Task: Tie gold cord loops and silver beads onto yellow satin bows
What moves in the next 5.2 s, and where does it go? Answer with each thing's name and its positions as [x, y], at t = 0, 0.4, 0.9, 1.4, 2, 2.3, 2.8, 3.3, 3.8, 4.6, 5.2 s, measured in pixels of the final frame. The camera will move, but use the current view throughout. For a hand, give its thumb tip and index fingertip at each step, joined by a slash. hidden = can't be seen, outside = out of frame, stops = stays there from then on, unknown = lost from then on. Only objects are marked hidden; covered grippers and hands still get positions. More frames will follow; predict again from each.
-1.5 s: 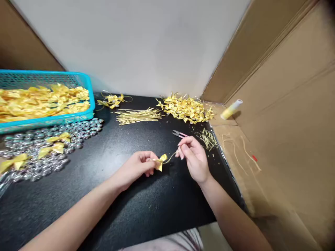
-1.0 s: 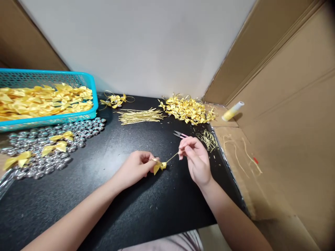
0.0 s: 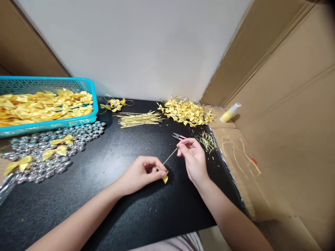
yellow satin bow with silver bead: [165, 177] [161, 162] [156, 162] [155, 169] [156, 175] [158, 168] [156, 169] [157, 173] [156, 177] [151, 178] [153, 177]
piece of gold cord: [171, 155] [164, 154] [163, 152] [161, 160] [160, 155] [159, 152] [158, 153] [165, 160] [164, 163] stops
left hand: [168, 173]/[164, 177] [160, 160]/[157, 151] [157, 152]/[160, 147] [160, 160]/[164, 159] [167, 166]/[166, 171] [161, 158]/[160, 167] [160, 156]/[159, 165] [166, 161]/[161, 162] [165, 165]/[161, 169] [164, 168]/[159, 171] [166, 169]/[160, 172]
right hand: [180, 144]/[182, 144] [169, 153]/[170, 153] [170, 154]/[166, 157] [162, 163]/[162, 164] [164, 159]/[162, 159] [163, 159]/[161, 159] [163, 159]/[166, 163] [166, 154]/[168, 158] [164, 156]/[166, 160] stops

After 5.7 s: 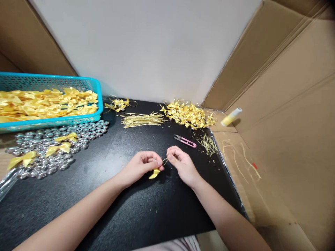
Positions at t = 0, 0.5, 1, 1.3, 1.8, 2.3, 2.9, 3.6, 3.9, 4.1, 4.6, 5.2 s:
yellow satin bow with silver bead: [155, 173] [159, 176] [155, 177] [155, 178] [155, 173] [164, 168] [166, 168] [167, 166] [165, 166] [167, 167] [168, 172] [171, 176]
piece of gold cord: [165, 161] [165, 161] [164, 163] [165, 163] [163, 161] [160, 154] [161, 155] [162, 156] [162, 155] [163, 156] [167, 158] [168, 164]
left hand: [165, 163]/[161, 167] [167, 167]/[163, 163] [167, 167]/[161, 170] [166, 168]/[161, 171] [165, 164]/[162, 167] [164, 163]/[166, 163] [163, 164]/[165, 166] [162, 165]/[162, 169] [163, 164]/[164, 165] [165, 163]/[164, 167] [165, 166]/[162, 168] [169, 169]/[165, 164]
right hand: [167, 154]/[169, 162] [165, 156]/[168, 163] [166, 156]/[167, 163] [165, 156]/[167, 163] [165, 160]/[166, 161] [165, 157]/[165, 159] [164, 159]/[164, 161] [169, 154]/[168, 157] [169, 154]/[168, 156] [169, 153]/[168, 155] [169, 150]/[170, 153] [167, 157]/[168, 151]

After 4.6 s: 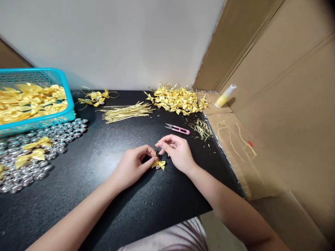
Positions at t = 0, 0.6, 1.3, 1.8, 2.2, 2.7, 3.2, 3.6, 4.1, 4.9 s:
yellow satin bow with silver bead: [159, 165] [162, 168] [167, 177] [169, 179] [170, 181] [168, 180] [166, 172] [163, 168] [161, 166] [163, 165]
pink thread snips: [177, 129] [177, 129] [177, 129] [177, 129] [177, 129] [177, 129] [177, 129] [175, 129] [177, 134] [177, 159]
piece of gold cord: [157, 151] [159, 156] [162, 157] [164, 154] [166, 152] [168, 149] [169, 146] [161, 147] [159, 151] [157, 149]
left hand: [157, 158]/[155, 161] [161, 161]/[157, 157] [163, 167]/[158, 144] [166, 170]/[160, 143] [167, 172]/[163, 145] [166, 170]/[163, 146] [157, 159]/[156, 148] [167, 151]/[168, 157] [162, 143]/[165, 146] [162, 143]/[165, 147]
right hand: [158, 142]/[160, 144] [155, 149]/[158, 143] [157, 145]/[161, 140] [161, 140]/[165, 137] [165, 135]/[169, 133] [171, 131]/[175, 128] [169, 133]/[173, 128] [166, 137]/[166, 130] [178, 133]/[179, 136] [173, 158]/[172, 159]

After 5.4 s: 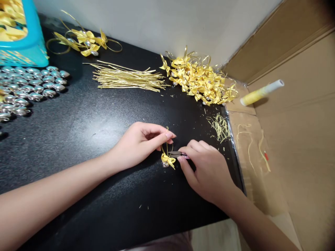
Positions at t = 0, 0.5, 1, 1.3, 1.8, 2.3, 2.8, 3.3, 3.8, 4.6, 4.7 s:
yellow satin bow with silver bead: [168, 160] [168, 160] [165, 152] [165, 151] [166, 150] [166, 149] [164, 148] [160, 146] [153, 136] [152, 140] [151, 141]
pink thread snips: [182, 155] [181, 155] [188, 144] [181, 150] [178, 146] [178, 145] [193, 127] [200, 131] stops
piece of gold cord: [167, 143] [166, 144] [163, 139] [163, 140] [163, 138] [162, 136] [147, 126] [132, 115] stops
left hand: [174, 136]/[176, 141] [175, 136]/[176, 141] [171, 128]/[173, 133] [172, 128]/[173, 133] [172, 127]/[173, 132] [172, 127]/[173, 134] [137, 108]/[134, 110] [165, 145]/[153, 155] [152, 147]/[146, 155] [144, 141]/[140, 155] [143, 141]/[143, 155]
right hand: [180, 157]/[179, 157] [180, 155]/[179, 158] [187, 147]/[183, 140] [181, 151]/[176, 145] [176, 146]/[174, 144] [175, 145]/[173, 145] [194, 129]/[189, 121] [169, 146]/[169, 150] [161, 147]/[154, 148] [163, 145]/[160, 148] [164, 143]/[161, 148]

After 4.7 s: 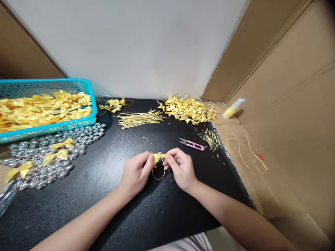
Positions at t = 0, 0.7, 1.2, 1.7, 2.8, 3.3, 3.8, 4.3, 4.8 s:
yellow satin bow with silver bead: [159, 158] [161, 156] [161, 160] [163, 161] [162, 165] [160, 168] [163, 165] stops
left hand: [153, 157]/[154, 168] [157, 160]/[157, 167] [159, 160]/[156, 170] [159, 161]/[156, 171] [160, 164]/[158, 173] [162, 170]/[160, 175] [161, 165]/[159, 176] stops
right hand: [167, 155]/[166, 160] [166, 161]/[164, 162] [167, 157]/[167, 161] [169, 158]/[174, 169] [166, 165]/[169, 168] [166, 165]/[171, 172] [168, 166]/[173, 172] [168, 162]/[172, 171] [178, 149]/[179, 152]

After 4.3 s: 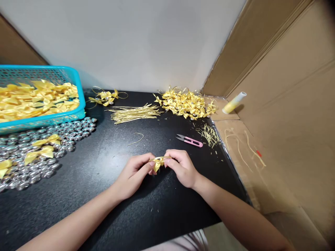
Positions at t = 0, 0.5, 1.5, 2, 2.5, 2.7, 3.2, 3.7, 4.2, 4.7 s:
yellow satin bow with silver bead: [159, 163] [159, 161] [156, 151] [156, 152] [157, 152] [157, 152] [154, 150] [156, 153] stops
pink thread snips: [189, 140] [186, 141] [171, 155] [171, 155] [171, 155] [171, 155] [174, 154] [169, 158] stops
left hand: [156, 162]/[155, 175] [155, 162]/[155, 173] [153, 157]/[157, 162] [153, 157]/[157, 163] [154, 157]/[158, 163] [155, 158]/[159, 164] [152, 154]/[152, 166] [154, 156]/[152, 170] [154, 155]/[152, 170] [155, 156]/[154, 168]
right hand: [164, 160]/[168, 169] [175, 146]/[176, 149] [167, 161]/[166, 155] [168, 159]/[167, 156] [168, 158]/[167, 154] [168, 158]/[167, 155] [171, 158]/[170, 154] [167, 160]/[165, 157] stops

